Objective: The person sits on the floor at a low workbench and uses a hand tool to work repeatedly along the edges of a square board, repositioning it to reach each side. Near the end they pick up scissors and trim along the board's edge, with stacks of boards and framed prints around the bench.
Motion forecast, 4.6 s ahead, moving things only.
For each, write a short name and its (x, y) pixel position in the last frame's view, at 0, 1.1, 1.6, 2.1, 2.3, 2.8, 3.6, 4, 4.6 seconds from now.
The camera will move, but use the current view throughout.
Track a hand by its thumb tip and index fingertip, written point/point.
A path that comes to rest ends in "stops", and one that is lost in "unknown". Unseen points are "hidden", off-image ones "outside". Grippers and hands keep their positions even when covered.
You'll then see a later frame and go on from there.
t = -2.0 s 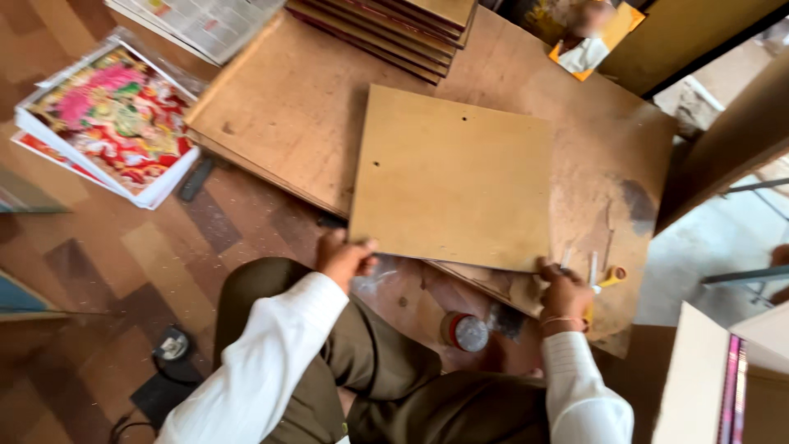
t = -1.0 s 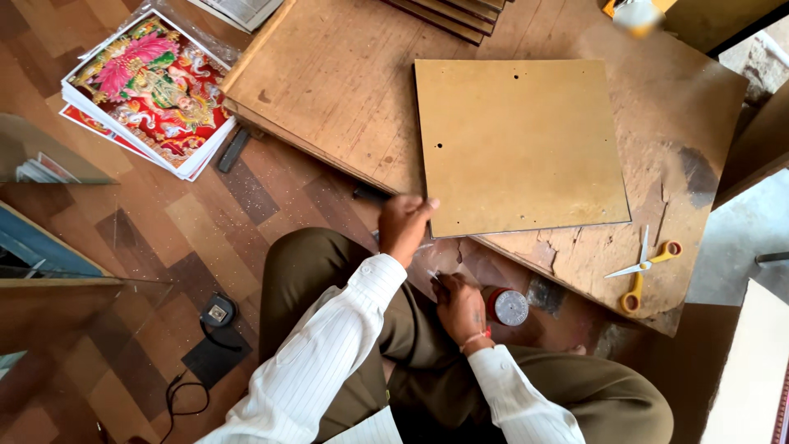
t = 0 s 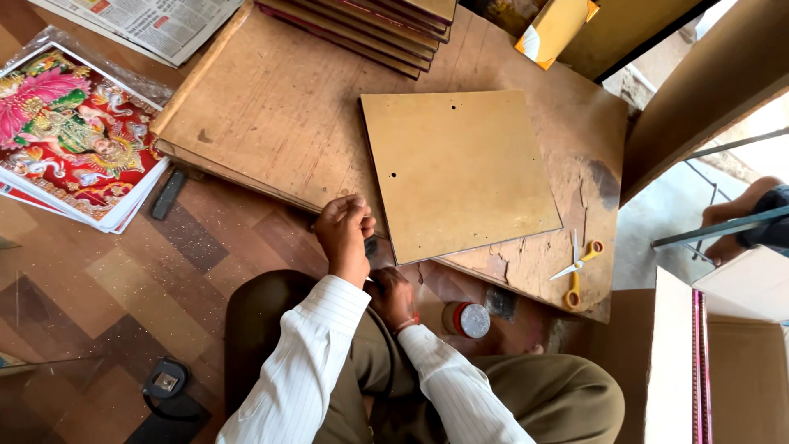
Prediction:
tan frame board with two holes: (457, 173) (458, 166) (459, 167) (459, 167) (458, 166) (459, 166) (459, 171) (465, 174) (476, 177)
black-handled screwdriver: hidden (444, 253) (451, 252) (449, 248) (447, 255) (444, 242) (484, 315) (464, 350) (509, 311)
left hand: (362, 202)/(360, 201) (409, 245)/(396, 237) (411, 245)/(395, 235) (412, 244)/(396, 235) (411, 245)/(396, 235) (409, 246)/(396, 235) (418, 240)/(405, 240) (421, 244)/(408, 244) (417, 244)/(408, 232)
right hand: (370, 281)/(370, 272) (425, 248)/(429, 242) (428, 249)/(428, 245) (428, 249)/(428, 246) (427, 251)/(428, 246) (426, 246)/(427, 243) (481, 294)/(479, 273) (466, 336)/(462, 324) (500, 327)/(505, 287)

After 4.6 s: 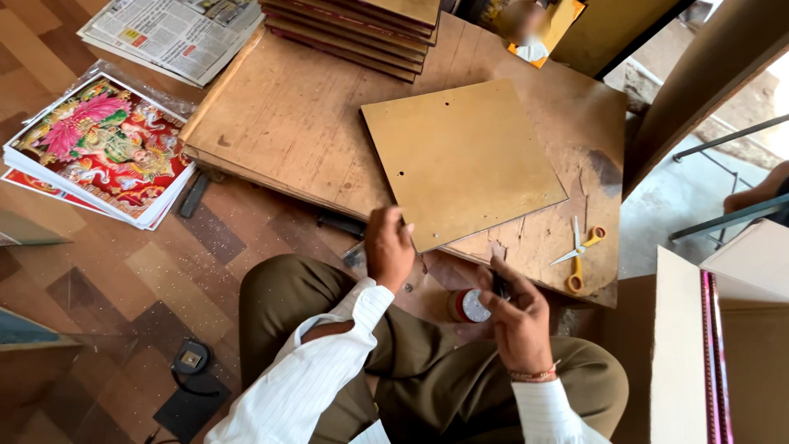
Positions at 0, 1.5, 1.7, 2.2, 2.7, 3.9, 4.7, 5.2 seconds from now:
black-handled screwdriver: (498, 281) (468, 235) (468, 235) (468, 232) (472, 224) (464, 220) (459, 216) (457, 219)
left hand: (412, 226)/(403, 215) (429, 230)/(437, 230) (426, 231)/(435, 232) (425, 228)/(434, 232) (447, 232)/(451, 226) stops
right hand: (489, 295)/(494, 260) (465, 231)/(483, 209) (465, 231)/(480, 210) (459, 223)/(476, 210) (462, 217)/(475, 213) (453, 210)/(467, 203) (460, 213)/(463, 193) (459, 214)/(462, 193)

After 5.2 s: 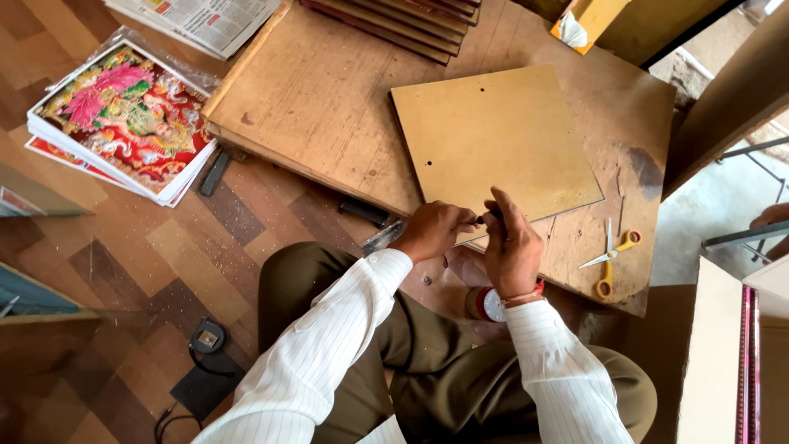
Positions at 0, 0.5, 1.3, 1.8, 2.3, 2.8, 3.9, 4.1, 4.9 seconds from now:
black-handled screwdriver: (488, 218) (487, 217) (494, 219) (489, 219) (487, 222) (486, 221) (494, 220) (488, 217) (574, 253)
left hand: (475, 226)/(472, 224) (474, 226)/(472, 223) (475, 228)/(471, 224) (471, 227)/(470, 224) (475, 229)/(472, 224) (475, 228)/(472, 226) (474, 225)/(474, 222) (474, 225)/(473, 221) (459, 239)/(465, 230)
right hand: (490, 214)/(496, 191) (489, 213)/(492, 198) (482, 211)/(496, 217) (487, 210)/(492, 208) (485, 216)/(487, 209) (484, 215)/(486, 205) (489, 210)/(494, 209) (487, 214)/(487, 198) (596, 242)/(605, 233)

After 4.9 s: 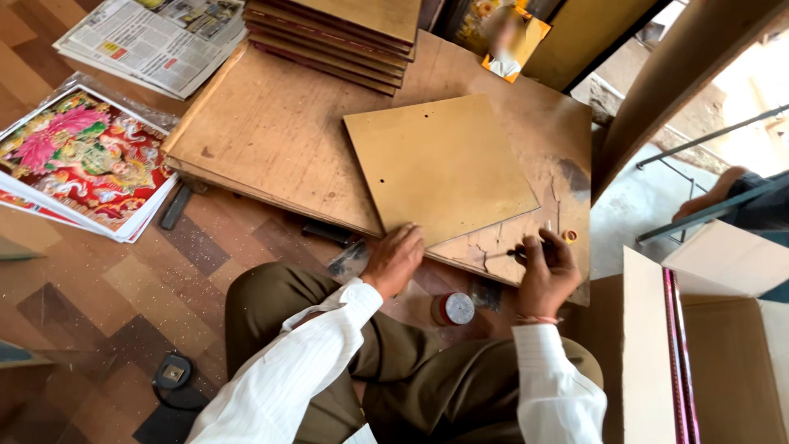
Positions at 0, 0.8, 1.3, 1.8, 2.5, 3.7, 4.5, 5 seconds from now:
tan frame board with two holes: (439, 168) (432, 177) (430, 175) (428, 174) (428, 174) (425, 175) (430, 181) (439, 183)
black-handled screwdriver: (515, 252) (463, 207) (453, 207) (448, 204) (446, 203) (498, 222) (506, 284) (517, 279)
left hand: (416, 249)/(420, 241) (439, 223)/(442, 210) (436, 223)/(440, 215) (433, 223)/(435, 216) (436, 225)/(433, 219) (418, 231)/(422, 229) (435, 227)/(434, 225) (429, 227)/(438, 230)
right hand: (532, 239)/(539, 231) (449, 198)/(466, 193) (448, 197)/(459, 186) (450, 196)/(452, 181) (440, 201)/(447, 178) (494, 211)/(501, 190) (520, 254)/(515, 248) (548, 251)/(537, 247)

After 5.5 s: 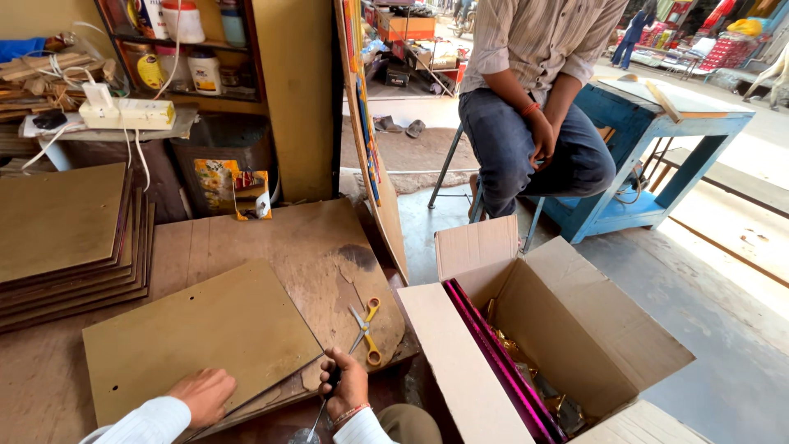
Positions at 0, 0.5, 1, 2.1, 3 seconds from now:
left hand: (225, 403)/(229, 390) (220, 391)/(215, 390) (211, 400)/(218, 394) (224, 404)/(222, 404) (213, 412)/(212, 413)

